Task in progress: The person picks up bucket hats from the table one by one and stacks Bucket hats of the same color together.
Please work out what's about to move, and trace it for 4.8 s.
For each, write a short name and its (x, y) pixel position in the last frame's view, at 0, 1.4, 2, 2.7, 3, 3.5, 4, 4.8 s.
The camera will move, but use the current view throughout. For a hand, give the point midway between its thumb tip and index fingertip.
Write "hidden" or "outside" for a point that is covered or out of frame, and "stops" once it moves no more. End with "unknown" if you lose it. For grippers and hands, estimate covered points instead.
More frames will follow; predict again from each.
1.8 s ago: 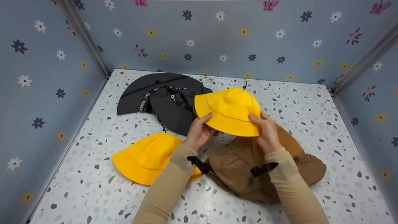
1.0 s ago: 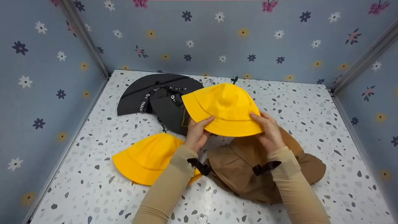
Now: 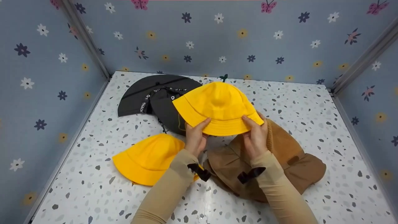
yellow bucket hat: (218, 109) (192, 127) (173, 139) (160, 153) (158, 156) (158, 159) (159, 160) (168, 162)
left hand: (200, 110) (161, 120) (139, 132) (125, 145) (119, 150) (120, 153) (119, 149) (134, 114)
right hand: (245, 110) (220, 123) (203, 134) (188, 147) (185, 152) (185, 157) (185, 159) (185, 160)

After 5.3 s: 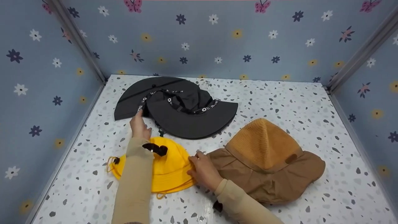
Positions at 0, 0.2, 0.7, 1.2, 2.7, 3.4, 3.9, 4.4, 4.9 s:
dark gray bucket hat with lettered band: (154, 90) (154, 90) (154, 90) (154, 90) (145, 99) (143, 90) (130, 88) (127, 87) (155, 86)
left hand: (136, 108) (134, 107) (135, 107) (141, 105) (133, 110) (132, 102) (124, 95) (126, 90) (143, 88)
right hand: (183, 162) (183, 162) (184, 161) (184, 161) (184, 161) (183, 158) (184, 158) (183, 154) (195, 130)

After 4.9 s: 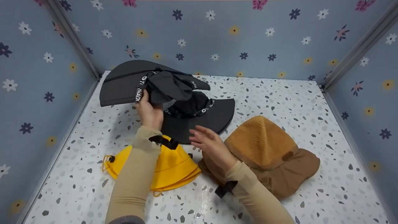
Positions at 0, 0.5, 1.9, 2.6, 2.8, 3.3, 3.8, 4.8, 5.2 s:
dark gray bucket hat with lettered band: (151, 83) (187, 90) (212, 105) (219, 108) (217, 112) (216, 126) (217, 123) (213, 101) (213, 101)
left hand: (139, 85) (168, 92) (176, 109) (161, 108) (166, 110) (179, 123) (182, 126) (189, 124) (192, 125)
right hand: (192, 127) (215, 103) (228, 109) (237, 110) (237, 112) (233, 117) (236, 113) (243, 107) (225, 117)

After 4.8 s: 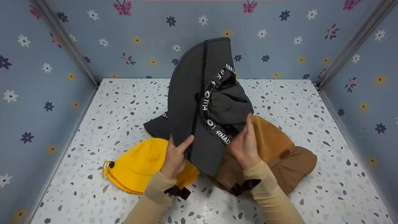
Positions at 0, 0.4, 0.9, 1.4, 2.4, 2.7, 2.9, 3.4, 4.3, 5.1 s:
dark gray bucket hat with lettered band: (208, 103) (208, 103) (206, 107) (204, 115) (201, 126) (199, 120) (195, 117) (186, 109) (198, 115) (199, 116)
left hand: (185, 126) (188, 127) (189, 127) (183, 125) (171, 123) (169, 122) (168, 122) (160, 121) (179, 127) (181, 128)
right hand: (238, 108) (220, 118) (214, 125) (215, 128) (217, 134) (220, 130) (222, 130) (228, 126) (227, 121) (228, 123)

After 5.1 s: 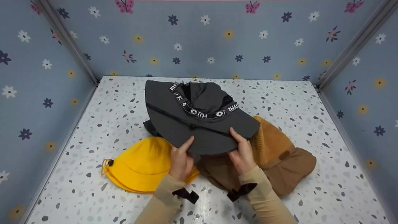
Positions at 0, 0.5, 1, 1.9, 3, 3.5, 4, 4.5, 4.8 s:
dark gray bucket hat with lettered band: (200, 116) (200, 118) (201, 120) (203, 121) (200, 120) (199, 117) (195, 112) (191, 110) (191, 107)
left hand: (182, 127) (182, 128) (179, 127) (177, 127) (180, 128) (167, 121) (158, 116) (154, 113) (151, 111)
right hand: (229, 122) (230, 122) (232, 122) (234, 121) (228, 122) (227, 118) (222, 111) (222, 112) (220, 109)

